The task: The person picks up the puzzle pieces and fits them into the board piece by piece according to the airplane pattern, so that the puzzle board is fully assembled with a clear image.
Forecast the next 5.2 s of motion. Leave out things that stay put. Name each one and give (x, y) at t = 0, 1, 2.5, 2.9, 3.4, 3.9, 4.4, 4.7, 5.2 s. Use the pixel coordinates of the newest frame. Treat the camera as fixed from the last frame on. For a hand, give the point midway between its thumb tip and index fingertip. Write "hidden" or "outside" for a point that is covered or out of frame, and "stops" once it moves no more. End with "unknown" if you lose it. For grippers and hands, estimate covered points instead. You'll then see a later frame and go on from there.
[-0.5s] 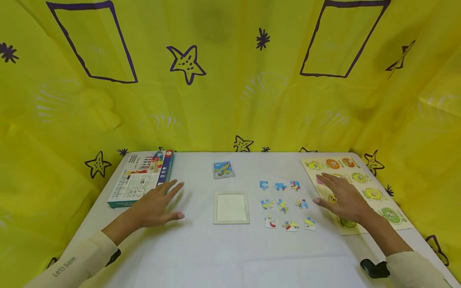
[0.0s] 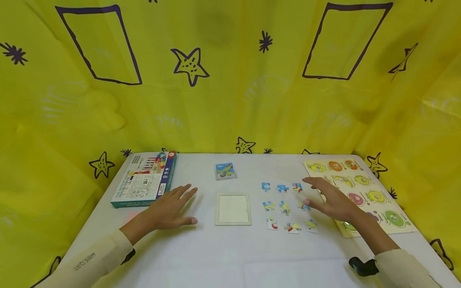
light blue corner puzzle piece: (266, 186) (266, 186) (266, 186) (264, 185) (262, 186) (259, 188) (257, 191) (254, 194) (248, 198)
left hand: (201, 204) (221, 208) stops
right hand: (308, 191) (277, 185) (269, 187) (267, 187) (265, 186) (263, 188) (261, 190) (259, 192) (254, 198)

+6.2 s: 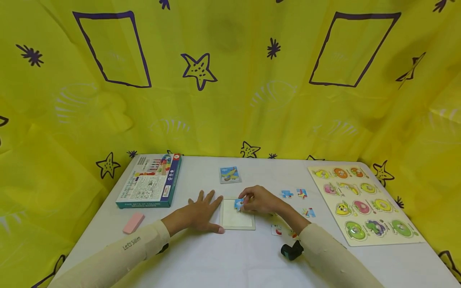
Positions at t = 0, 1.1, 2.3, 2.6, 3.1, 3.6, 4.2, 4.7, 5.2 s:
light blue corner puzzle piece: (239, 204) (229, 204) stops
right hand: (243, 205) (233, 205) (233, 205) (233, 205) (234, 204) (245, 200) (276, 193) (287, 194) (291, 194)

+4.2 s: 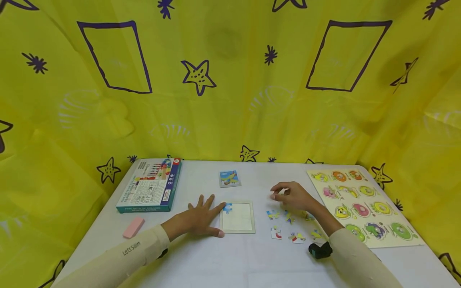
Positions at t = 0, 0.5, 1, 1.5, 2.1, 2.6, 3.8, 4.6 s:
blue edge puzzle piece: (286, 197) (286, 197) (287, 196) (286, 197) (284, 196) (279, 197) (267, 202) (260, 203)
right hand: (275, 196) (286, 197) (290, 197) (291, 199) (287, 200) (281, 197) (270, 201) (264, 205)

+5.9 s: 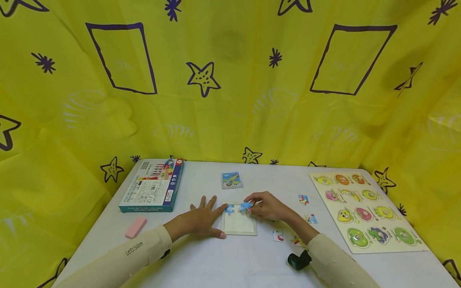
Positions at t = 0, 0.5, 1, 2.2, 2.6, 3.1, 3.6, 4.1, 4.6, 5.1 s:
right hand: (250, 209) (244, 207) (242, 210) (243, 210) (242, 210) (244, 209) (256, 203) (268, 197) (282, 195) (295, 196)

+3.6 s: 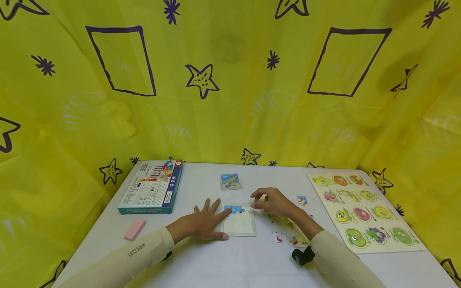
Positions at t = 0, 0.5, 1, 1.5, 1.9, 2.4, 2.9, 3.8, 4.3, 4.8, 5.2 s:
blue puzzle piece with red and yellow markings: (302, 200) (302, 200) (302, 200) (302, 200) (302, 200) (303, 200) (303, 199) (295, 199) (286, 201) (277, 203) (270, 205)
right hand: (255, 204) (267, 198) (281, 196) (294, 197) (303, 199) (305, 201) (306, 201) (297, 198) (288, 200) (279, 203) (273, 204)

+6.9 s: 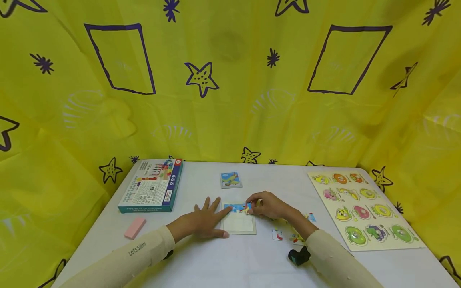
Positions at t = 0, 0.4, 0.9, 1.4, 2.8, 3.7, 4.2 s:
left hand: (234, 223) (235, 222) (246, 223) unknown
right hand: (251, 209) (251, 210) (251, 210) (251, 209) (277, 216) (277, 217) (271, 213)

